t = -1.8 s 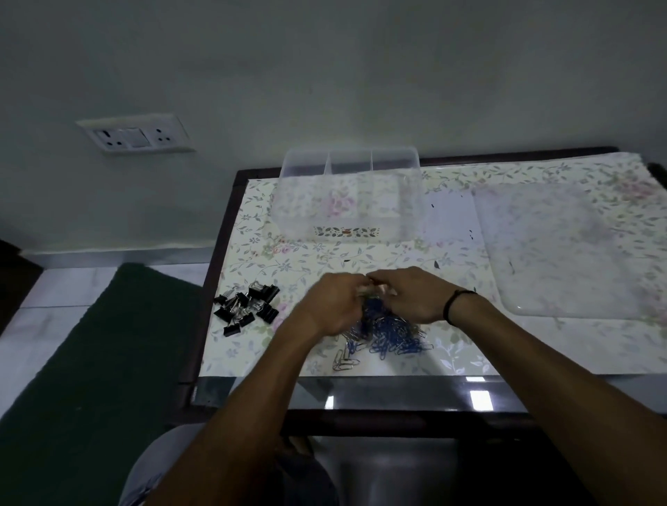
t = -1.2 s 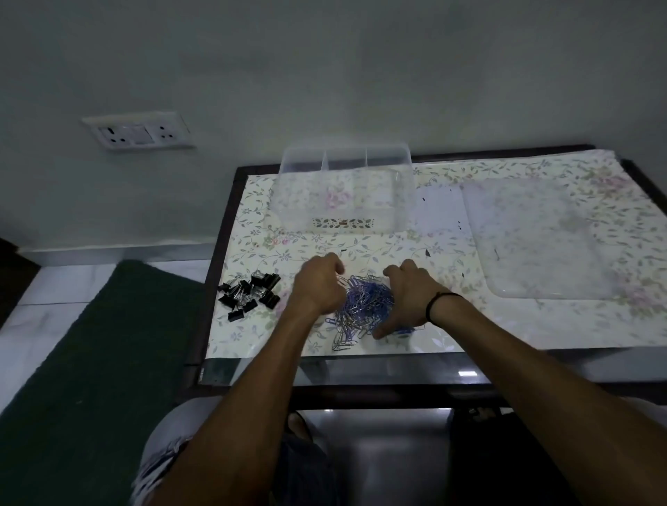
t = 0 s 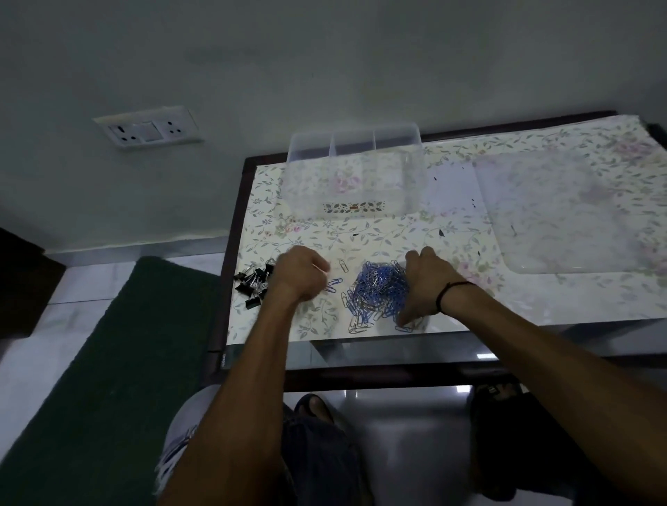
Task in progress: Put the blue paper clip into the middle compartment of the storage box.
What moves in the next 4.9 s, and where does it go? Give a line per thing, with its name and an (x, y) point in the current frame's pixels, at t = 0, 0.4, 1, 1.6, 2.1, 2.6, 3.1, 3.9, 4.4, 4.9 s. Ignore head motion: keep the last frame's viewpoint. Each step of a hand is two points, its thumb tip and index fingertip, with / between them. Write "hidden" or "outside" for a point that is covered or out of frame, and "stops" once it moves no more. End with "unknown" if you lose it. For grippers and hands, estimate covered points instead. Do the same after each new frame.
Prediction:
clear plastic storage box: (354, 173) (354, 173) (354, 173) (354, 173) (354, 173) (354, 173) (354, 173) (358, 198) stops
bunch of blue paper clips: (377, 290) (374, 287) (381, 290) (381, 289) (384, 286) (382, 278) (381, 286) (381, 286) (386, 283) (384, 274)
left hand: (315, 281)/(326, 271) (361, 296)/(330, 277) (382, 306)/(365, 252) (371, 322)/(363, 258) (377, 319)/(380, 258) (380, 300)/(379, 267) (360, 262)/(365, 234) (345, 253)/(336, 216) (383, 309)/(373, 267) (371, 283)/(377, 276)
right hand: (393, 326)/(408, 267) (386, 293)/(398, 269) (408, 347)/(397, 259) (400, 325)/(395, 265) (400, 324)/(387, 262) (384, 303)/(386, 270) (384, 272)/(389, 237) (417, 244)/(422, 223) (387, 318)/(389, 262) (379, 282)/(382, 272)

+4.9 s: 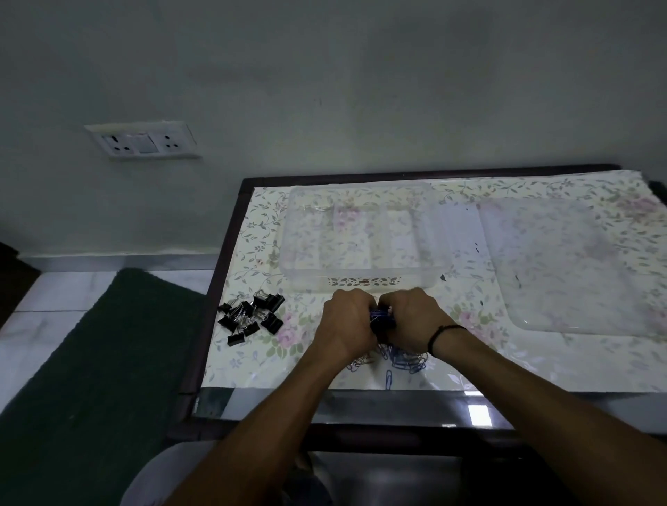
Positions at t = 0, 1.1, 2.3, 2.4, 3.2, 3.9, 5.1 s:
bunch of blue paper clips: (381, 320) (366, 234) (365, 261) stops
left hand: (366, 328)/(374, 320) (368, 251)/(363, 237) (361, 253)/(362, 240) (361, 250)/(365, 240) (373, 336)/(369, 292) (349, 378)/(359, 307) (371, 354)/(378, 341)
right hand: (375, 328)/(379, 316) (366, 247)/(369, 239) (361, 248)/(367, 244) (361, 249)/(369, 241) (402, 338)/(406, 294) (403, 392)/(410, 326) (383, 354)/(385, 346)

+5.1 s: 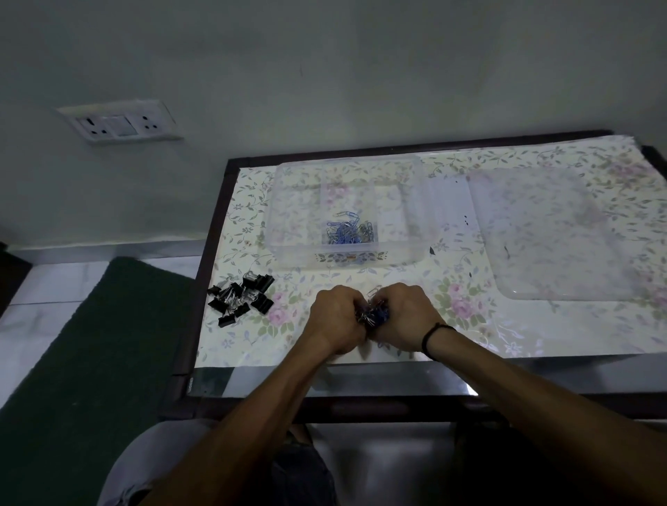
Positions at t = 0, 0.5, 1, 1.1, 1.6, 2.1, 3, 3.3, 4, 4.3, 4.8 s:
bunch of blue paper clips: (372, 314) (358, 247) (346, 216) (345, 216) hidden hidden hidden hidden hidden hidden hidden
small cluster of blue paper clips: hidden (372, 334) (372, 334) (372, 334) (372, 334) (372, 334) (375, 333) (375, 334) (353, 267) (348, 215) hidden
left hand: (361, 329)/(367, 315) (350, 274)/(356, 260) (340, 229)/(341, 226) (330, 230)/(340, 223) (340, 223)/(353, 218) (345, 335)/(343, 314) (367, 333)/(365, 328) (361, 331)/(361, 330) (362, 264)/(359, 269) (354, 211)/(339, 215) (338, 227)/(335, 239)
right hand: (372, 327)/(375, 320) (360, 272)/(368, 263) (340, 222)/(353, 205) (339, 224)/(351, 206) (351, 244)/(351, 227) (382, 339)/(389, 304) (372, 334)/(379, 319) (372, 330)/(380, 330) (373, 347)/(376, 327) (371, 344)/(377, 323) (355, 274)/(358, 269)

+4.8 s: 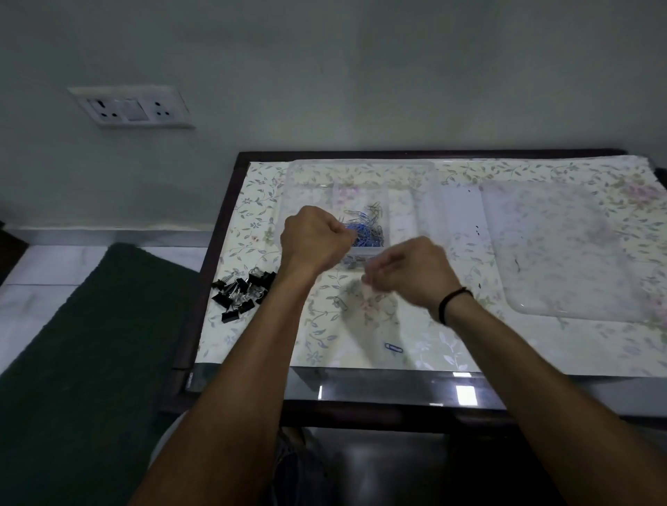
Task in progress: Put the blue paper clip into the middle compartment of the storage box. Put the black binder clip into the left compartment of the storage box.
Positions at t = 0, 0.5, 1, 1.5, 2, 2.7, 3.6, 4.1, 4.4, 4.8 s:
blue paper clip: (393, 347) (393, 347) (390, 346) (389, 348) hidden hidden (356, 223) hidden hidden hidden
bunch of black binder clips: (241, 293) (241, 293) (241, 293) (241, 293) (241, 293) (241, 293) (241, 293) (245, 293) (262, 304) (290, 302)
left hand: (350, 230)/(346, 242) (334, 279)/(344, 273) (333, 301)/(339, 300) (338, 300)/(343, 294) (337, 291)/(343, 292) (357, 289)/(362, 289) (339, 234)/(345, 233) (222, 331)/(221, 269) (253, 325)/(247, 284) (275, 315)/(279, 301)
right hand: (365, 279)/(369, 274) (363, 241)/(371, 223) (387, 354)/(395, 332) (386, 340)/(397, 337) (377, 297)/(374, 282) (378, 282)/(381, 288) (346, 233)/(360, 223) (262, 339)/(264, 264) (257, 338)/(266, 283) (282, 325)/(291, 303)

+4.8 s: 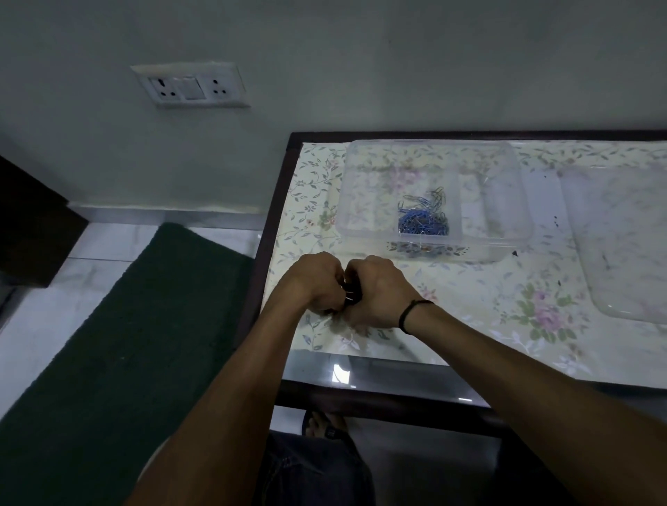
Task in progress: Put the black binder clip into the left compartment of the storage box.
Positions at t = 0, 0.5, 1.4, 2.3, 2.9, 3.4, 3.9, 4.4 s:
bunch of black binder clips: (349, 290) (366, 252) (376, 208) (369, 220) stops
black binder clip: hidden (340, 307) (340, 307) (336, 310) (357, 292) (364, 240) (371, 214) hidden
black binder clip: hidden (368, 290) (368, 290) (362, 295) (365, 288) (374, 244) (378, 211) hidden
left hand: (335, 302)/(338, 288) (358, 264)/(367, 250) (369, 216)/(367, 192) (354, 317)/(334, 290) (352, 294)/(342, 282) (367, 248)/(358, 243) (372, 203)/(366, 204) (444, 185)/(443, 185)
right hand: (342, 313)/(352, 291) (364, 259)/(366, 248) (375, 218)/(376, 198) (352, 310)/(367, 292) (365, 294)/(370, 289) (372, 257)/(375, 246) (376, 211)/(383, 208) (423, 211)/(425, 205)

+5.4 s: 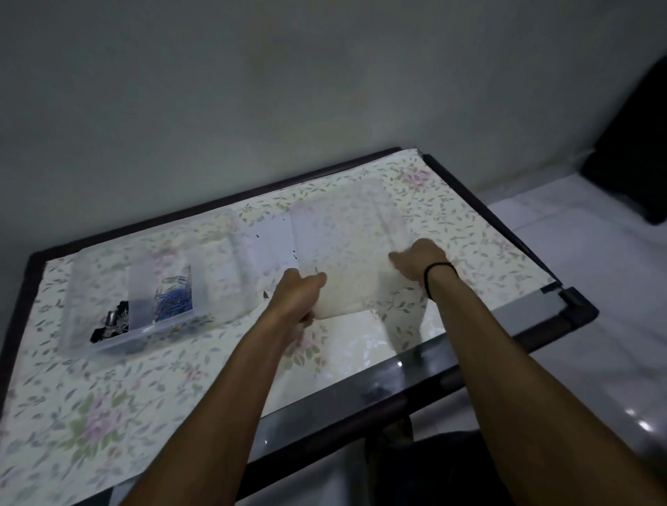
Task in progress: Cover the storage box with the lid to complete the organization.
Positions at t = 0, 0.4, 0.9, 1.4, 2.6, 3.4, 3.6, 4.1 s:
clear plastic storage box: (158, 285) (158, 285) (158, 285) (158, 285) (158, 285) (158, 285) (158, 285) (142, 272)
clear plastic lid: (352, 247) (272, 164) (101, 253) (12, 275) (107, 275) (128, 279) (130, 280) (114, 263)
left hand: (323, 271)/(310, 276) (235, 210)/(263, 226) unknown
right hand: (390, 253)/(402, 267) (374, 173)/(359, 190) (270, 251)/(218, 233) (200, 257)/(162, 240) (221, 261)/(233, 264) (238, 266)/(257, 267) (242, 265)/(257, 268) (223, 270)/(230, 272)

